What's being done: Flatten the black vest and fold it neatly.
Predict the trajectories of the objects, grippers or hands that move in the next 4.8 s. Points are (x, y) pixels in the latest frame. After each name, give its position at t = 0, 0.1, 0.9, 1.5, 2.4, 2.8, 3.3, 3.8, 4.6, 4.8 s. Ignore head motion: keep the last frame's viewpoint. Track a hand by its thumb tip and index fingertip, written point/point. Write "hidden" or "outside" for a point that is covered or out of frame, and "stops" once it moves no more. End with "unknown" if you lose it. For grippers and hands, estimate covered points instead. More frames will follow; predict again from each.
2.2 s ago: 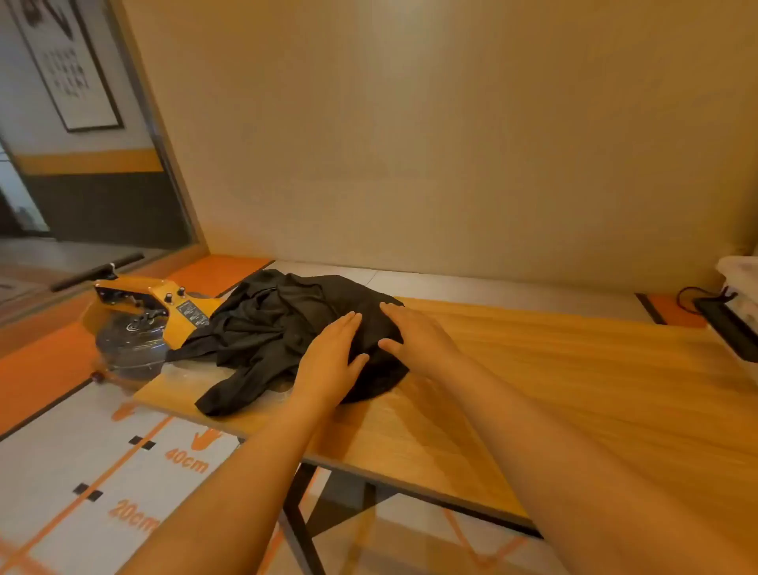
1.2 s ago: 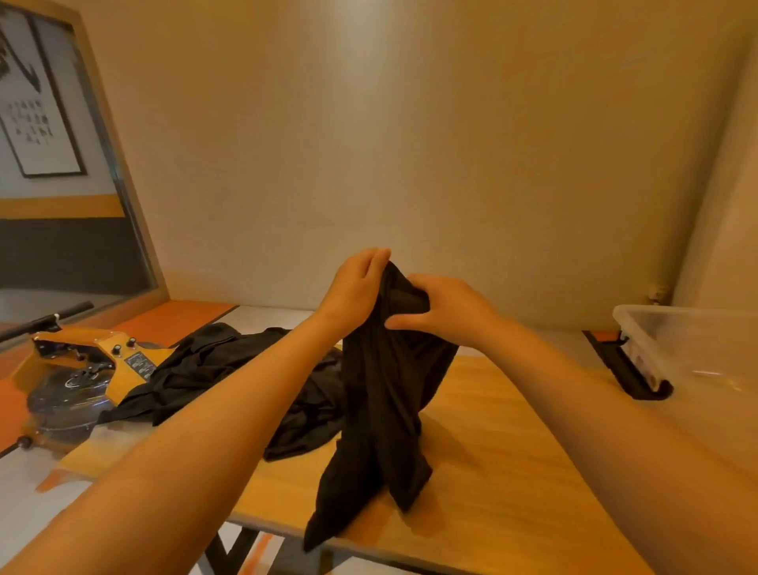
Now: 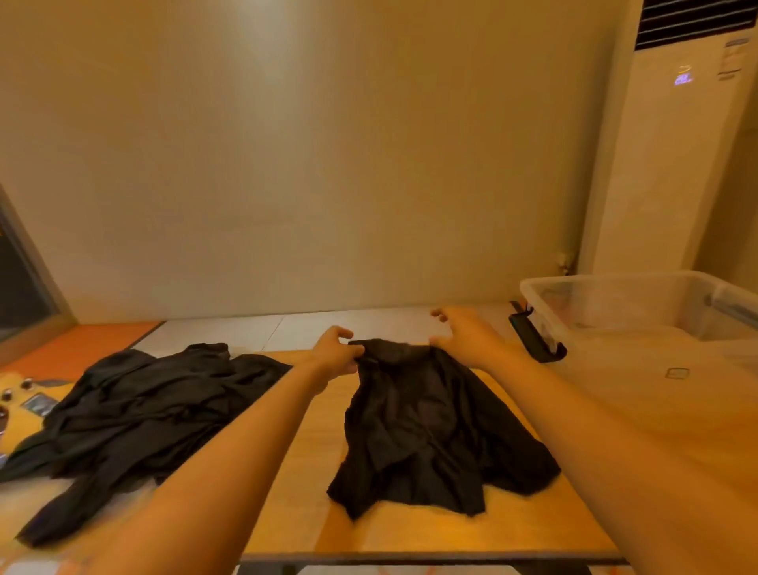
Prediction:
black sleeveless vest: (429, 427) (419, 447) (433, 411) (433, 438) (438, 426) (436, 443) (431, 459) (422, 459) (399, 446) (413, 426)
left hand: (362, 349)/(357, 341) (373, 384)/(362, 362) (317, 370)/(323, 384) (349, 358)/(346, 363) (338, 408)/(337, 418) (378, 429)/(371, 417) (418, 433)/(409, 404) (353, 446)/(347, 446) (307, 434)/(305, 442) (307, 364)/(306, 377)
right hand: (429, 338)/(429, 317) (410, 376)/(407, 348) (461, 344)/(445, 347) (463, 357)/(458, 358) (461, 355)/(451, 361) (490, 388)/(479, 393) (431, 376)/(412, 377) (408, 431)/(403, 435) (416, 347)/(419, 358) (445, 308)/(443, 314)

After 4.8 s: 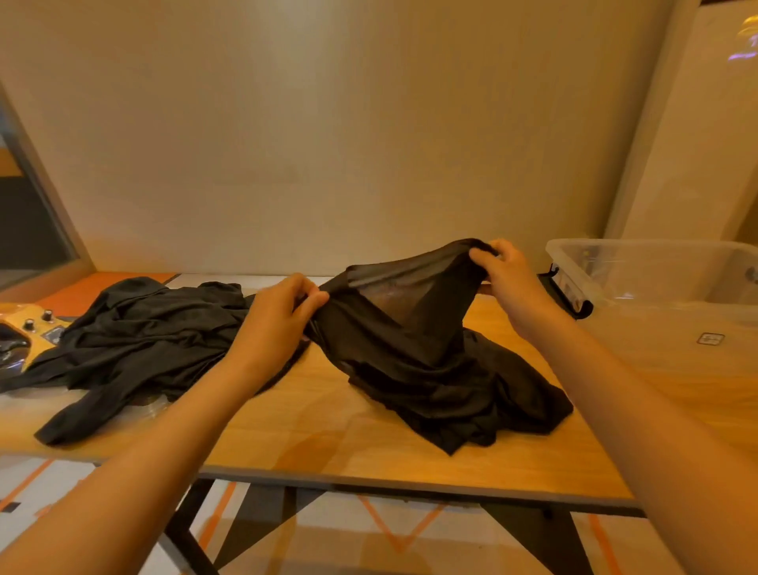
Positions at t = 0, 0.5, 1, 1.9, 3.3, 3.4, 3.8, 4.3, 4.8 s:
black sleeveless vest: (429, 362) (443, 295) (464, 243) (434, 264) (432, 333) (428, 360) (435, 391) (433, 386) (429, 372)
left hand: (324, 290)/(322, 304) (356, 139)/(347, 177) outside/(351, 5) (331, 64)/(340, 91) (366, 138)/(368, 171) (374, 184)/(373, 212) (445, 265)/(457, 279) (425, 269)/(432, 272) (416, 260)/(419, 268)
right hand: (471, 246)/(469, 254) (534, 126)/(549, 138) outside (527, 54)/(549, 73) (503, 153)/(504, 165) (485, 197)/(489, 201) (447, 263)/(446, 254) (430, 264)/(441, 271) (454, 237)/(451, 247)

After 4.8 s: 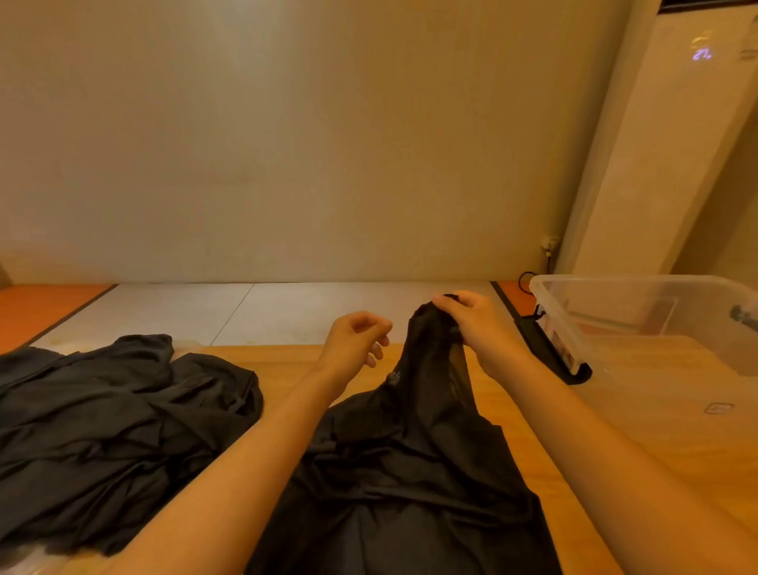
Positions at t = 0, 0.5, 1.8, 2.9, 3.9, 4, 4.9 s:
black sleeveless vest: (409, 474) (408, 528) (434, 368) (407, 491) (411, 475) (408, 462) (428, 453)
left hand: (387, 323)/(391, 331) (366, 438)/(363, 417) (228, 38)/outside (379, 439)/(377, 393) outside/(419, 518) outside/(400, 557) (314, 513)/(325, 500)
right hand: (433, 295)/(429, 307) (489, 364)/(484, 361) outside (417, 393)/(426, 367) (435, 549)/(422, 472) (456, 512)/(437, 479) (442, 520)/(436, 494)

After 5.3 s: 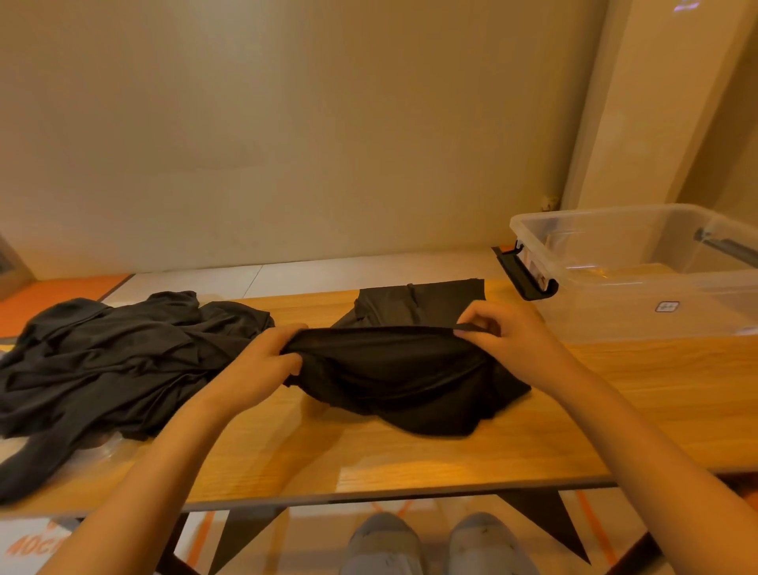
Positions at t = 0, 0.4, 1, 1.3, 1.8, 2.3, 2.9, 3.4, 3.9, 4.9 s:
black sleeveless vest: (412, 362) (406, 359) (400, 357) (408, 372) (405, 375) (412, 370) (390, 276) (360, 144) (367, 201) (371, 283)
left hand: (302, 358)/(314, 358) (278, 338)/(266, 331) (230, 355)/(245, 354) (244, 423)/(254, 401) (239, 412)/(249, 394) (232, 375)/(222, 389) (240, 187)/(239, 187) (171, 23)/(169, 19) (175, 117)/(178, 115) (193, 252)/(196, 256)
right hand: (454, 332)/(453, 332) (522, 302)/(520, 294) (556, 310)/(546, 308) (552, 387)/(547, 368) (555, 406)/(546, 372) (580, 349)/(571, 354) (504, 159)/(504, 168) outside (537, 79)/(526, 80) (537, 218)/(523, 215)

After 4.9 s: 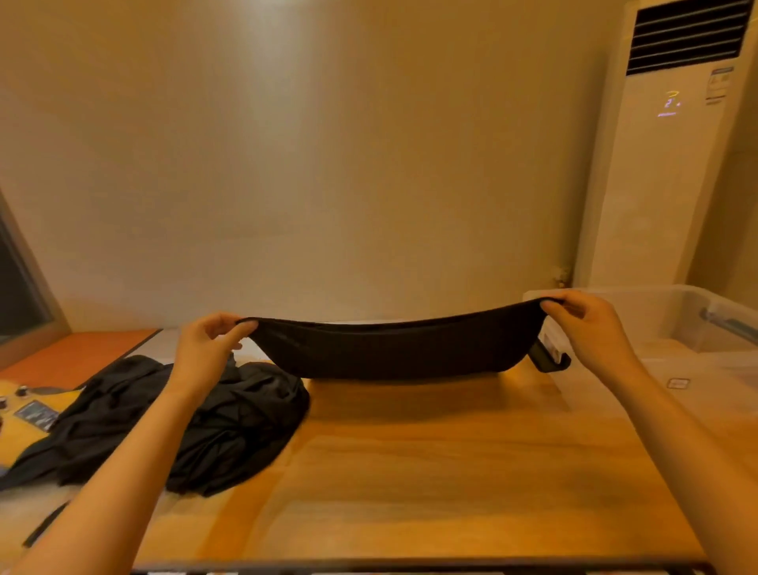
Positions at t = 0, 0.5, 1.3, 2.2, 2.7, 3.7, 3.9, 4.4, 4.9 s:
black sleeveless vest: (400, 353) (409, 431) (437, 509) (433, 481) (440, 535) (412, 429) (408, 418) (410, 401) (433, 458)
left hand: (252, 322)/(254, 325) (231, 464)/(236, 472) (252, 517)/(261, 499) (230, 465)/(247, 453) (214, 520)/(241, 489) (322, 342)/(319, 345) (320, 335)/(317, 339) (374, 425)/(370, 392) (384, 510)/(380, 453)
right hand: (545, 301)/(533, 298) (607, 436)/(590, 442) (666, 525)/(626, 496) (624, 446)/(594, 438) (667, 467)/(635, 451) (497, 349)/(494, 326) (492, 339)/(492, 315) (426, 403)/(429, 381) (471, 480)/(463, 439)

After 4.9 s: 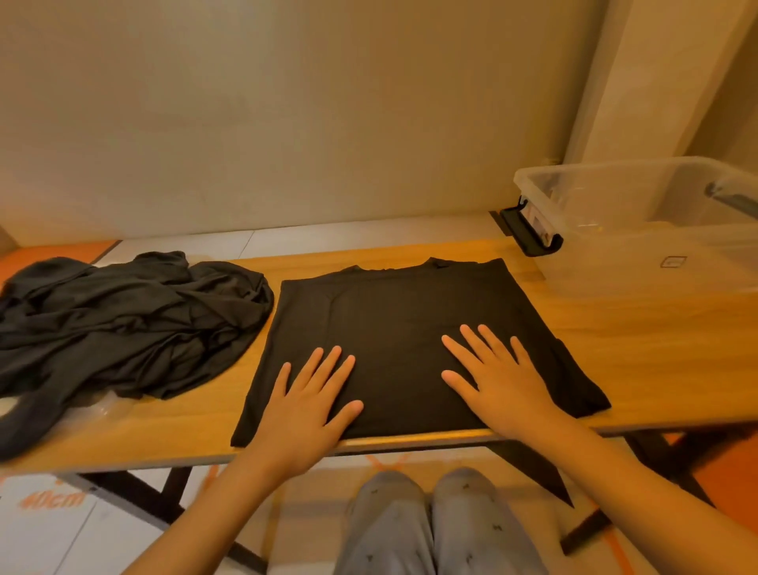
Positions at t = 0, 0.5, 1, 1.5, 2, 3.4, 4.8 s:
black sleeveless vest: (409, 350) (410, 370) (410, 376) (410, 367) (403, 363) (403, 354) (405, 367)
left hand: (355, 403)/(352, 348) (318, 291)/(319, 267) (304, 290)/(299, 288) (292, 253)/(291, 255) (296, 274)/(296, 266) (342, 403)/(344, 348) (250, 462)/(281, 412)
right hand: (449, 368)/(442, 329) (474, 274)/(470, 260) (501, 271)/(496, 270) (508, 250)/(505, 240) (495, 253)/(498, 241) (445, 375)/(448, 333) (532, 456)/(518, 393)

